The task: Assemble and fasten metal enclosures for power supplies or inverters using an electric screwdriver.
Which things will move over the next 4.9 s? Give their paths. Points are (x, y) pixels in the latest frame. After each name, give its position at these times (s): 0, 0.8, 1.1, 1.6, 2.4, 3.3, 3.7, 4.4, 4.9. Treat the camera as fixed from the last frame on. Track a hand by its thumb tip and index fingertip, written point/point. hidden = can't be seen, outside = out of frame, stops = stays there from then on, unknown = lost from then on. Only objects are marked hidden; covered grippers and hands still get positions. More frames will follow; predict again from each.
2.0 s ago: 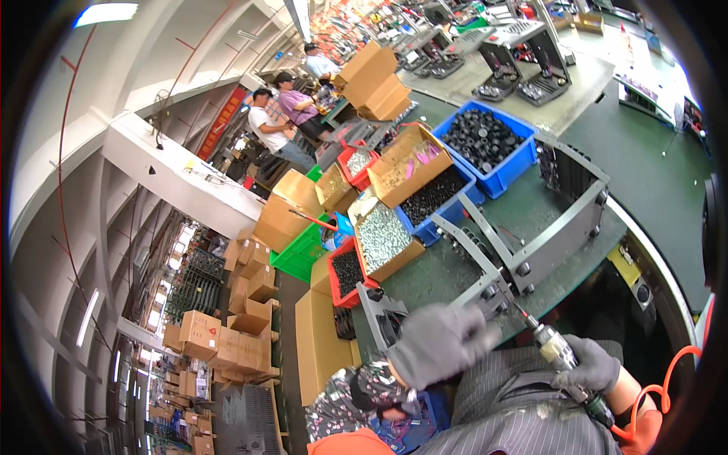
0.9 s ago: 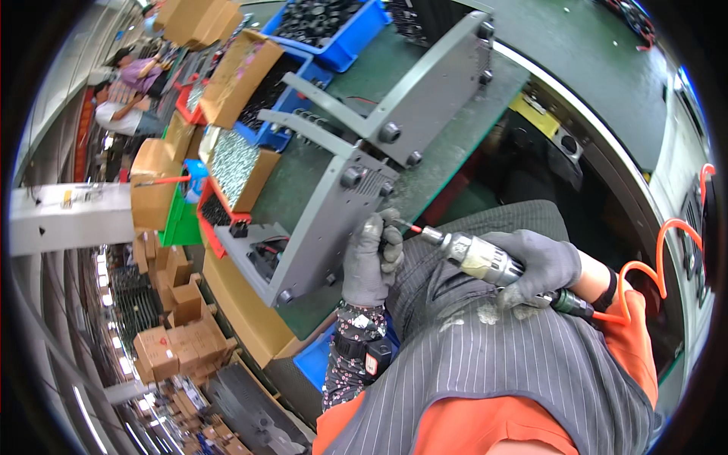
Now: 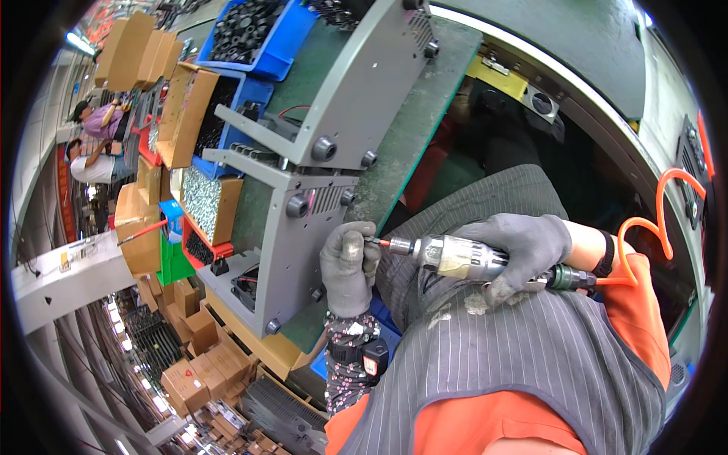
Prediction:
pneumatic screwdriver with orange hose: (472, 259) (450, 224) (443, 224) (444, 219) (565, 151) (564, 93) stops
gray metal enclosure: (358, 85) (358, 85) (358, 85) (358, 85) (358, 85) (362, 79) (409, 14) outside outside
gray metal enclosure: (290, 245) (298, 233) (304, 235) (294, 247) (294, 247) (294, 247) (269, 206) (265, 108) outside
small black screw: (370, 240) (357, 187) (359, 184) hidden hidden hidden hidden hidden hidden
left hand: (353, 235)/(370, 228) (308, 247)/(303, 241) (312, 250)/(308, 238) (229, 241)/(243, 227) (233, 197)/(216, 197) (202, 218)/(203, 205) (153, 239)/(175, 221) (157, 193)/(190, 161) outside
right hand: (491, 306)/(455, 260) (453, 259)/(435, 218) (449, 256)/(432, 213) (462, 254)/(444, 211) (566, 177)/(562, 163) (432, 80)/(361, 37) (503, 9)/outside (601, 5)/outside (614, 12)/(612, 12)

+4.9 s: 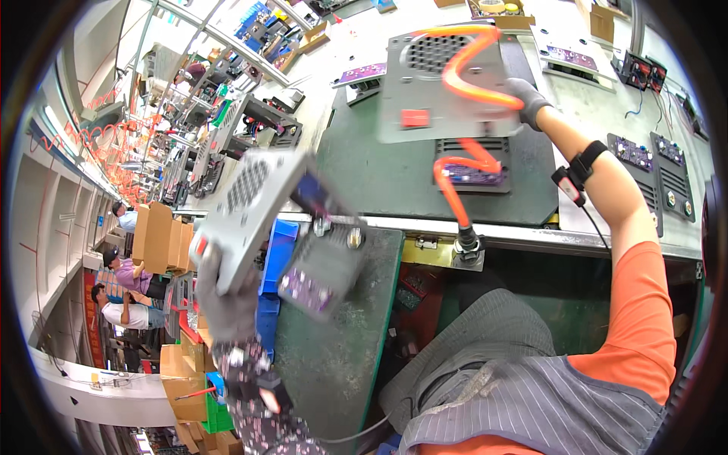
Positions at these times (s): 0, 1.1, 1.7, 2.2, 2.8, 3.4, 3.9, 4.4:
gray metal enclosure: (453, 102) (439, 150) (439, 150) (439, 150) (439, 150) hidden hidden hidden
gray metal enclosure: (279, 227) hidden (325, 219) (325, 219) (325, 219) hidden hidden hidden
left hand: (211, 241)/(219, 231) (323, 440)/(307, 434) (326, 446)/(311, 442) (325, 438)/(311, 434) (324, 450)/(315, 448) (511, 385)/(500, 396) (515, 394)/(504, 401) (507, 378)/(502, 382)
right hand: (493, 99)/(494, 99) (436, 335)/(435, 327) (496, 362)/(501, 356) (555, 338)/(552, 332) (447, 338)/(443, 339) (394, 355)/(392, 343) (405, 358)/(412, 353) (393, 328)/(393, 326)

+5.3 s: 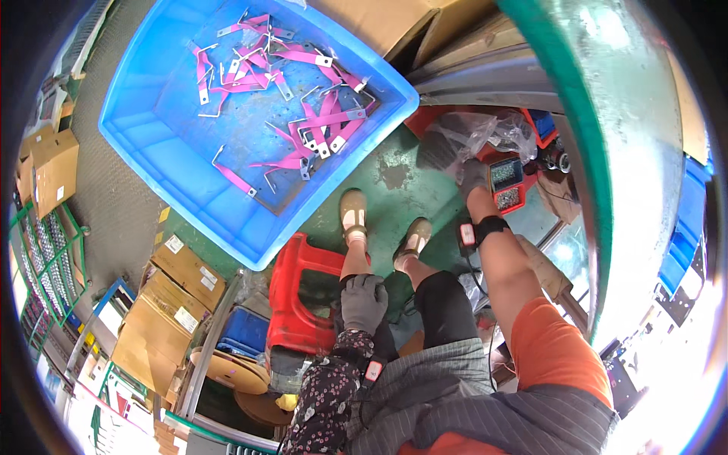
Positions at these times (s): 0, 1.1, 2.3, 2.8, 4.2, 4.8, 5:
clear plastic bag of dark parts: (466, 139) (670, 233) hidden hidden (658, 137) stops
left hand: (381, 288)/(379, 281) (657, 306)/(653, 235) outside outside (465, 410)/(468, 394) (534, 342)/(542, 327) (536, 335)/(545, 319)
right hand: (457, 180)/(458, 174) (664, 311)/(661, 315) outside (127, 453)/(119, 439) (305, 453)/(309, 447) (387, 436)/(390, 442) (389, 433)/(390, 438)

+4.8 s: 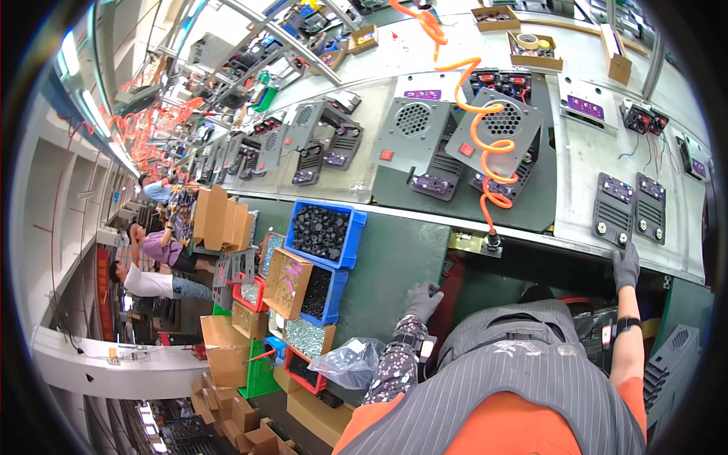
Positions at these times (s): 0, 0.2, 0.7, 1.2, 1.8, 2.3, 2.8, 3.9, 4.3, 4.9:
white conveyor pallet with parts: (620, 171) (620, 171) (620, 171) (620, 171) (620, 171) (628, 178) (640, 197) (628, 172) (624, 171) (630, 173)
white conveyor pallet with parts: (692, 205) (692, 205) (692, 205) (706, 198) hidden hidden hidden hidden hidden hidden
left hand: (442, 295)/(436, 289) (439, 296)/(432, 291) (541, 278)/(538, 276) (572, 237)/(575, 216) (571, 236)/(564, 215) (584, 232)/(583, 217) (596, 219)/(591, 211) (554, 199)/(547, 196) (537, 215)/(526, 208) (535, 216)/(525, 209)
right hand: (619, 253)/(629, 239) (618, 249)/(628, 235) (670, 236)/(676, 225) (685, 242)/(691, 244) (699, 249)/(705, 252) (686, 249)/(688, 249) (676, 260)/(679, 264) (671, 240)/(670, 252) (671, 232)/(671, 249) (671, 210)/(673, 204)

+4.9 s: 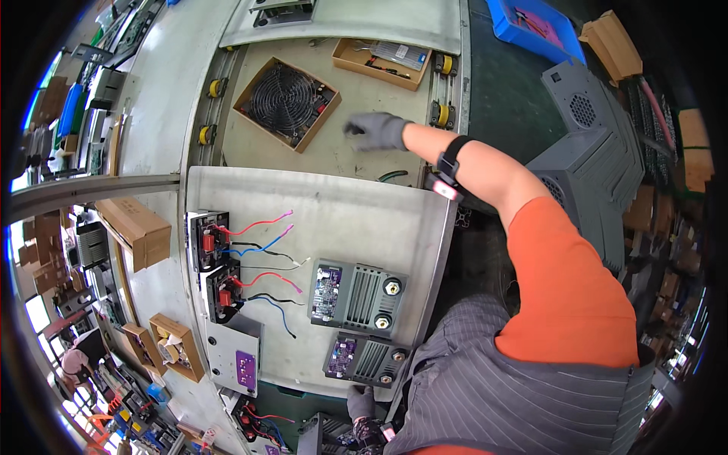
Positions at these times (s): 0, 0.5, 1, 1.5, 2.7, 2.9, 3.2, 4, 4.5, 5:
white conveyor pallet with parts: (313, 279) (313, 279) (313, 279) (313, 279) (314, 308) (316, 290) (316, 275) (325, 215) (326, 214) (332, 216)
green-handled pliers: (391, 176) (368, 171) (346, 167) (363, 111) hidden hidden hidden hidden hidden hidden
left hand: (370, 386)/(362, 389) (373, 391)/(364, 393) (375, 390)/(365, 395) (373, 387)/(364, 390) (382, 387)/(376, 383) (375, 397)/(368, 395) stops
right hand: (356, 148)/(343, 129) (379, 195)/(357, 198) (375, 185)/(357, 190) (375, 142)/(359, 136) (380, 353)/(371, 351) (385, 334)/(378, 331) (389, 315)/(380, 316) (390, 266)/(368, 252) (395, 267)/(376, 255) (399, 273)/(382, 260)

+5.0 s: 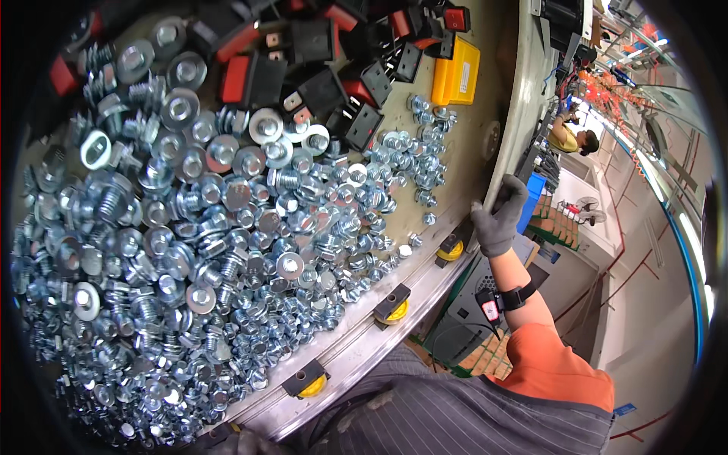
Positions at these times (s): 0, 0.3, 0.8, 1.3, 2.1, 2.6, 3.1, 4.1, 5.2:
white conveyor pallet with parts: (532, 114) (532, 121) (521, 98) (462, 81) stops
left hand: (254, 436)/(246, 431) (247, 426)/(241, 422) (247, 425)/(242, 417) (333, 443)/(350, 431) (483, 250)/(494, 233) (442, 279)/(452, 255) (480, 222)/(486, 209) (485, 243)/(508, 208) (274, 431)/(205, 445)
right hand: (477, 203)/(506, 179) (468, 202)/(485, 186) (372, 236)/(377, 213) (482, 318)/(486, 301) (504, 265)/(509, 266) (507, 272)/(510, 270) (503, 277)/(505, 273) (500, 272)/(501, 269) (579, 223)/(599, 208)

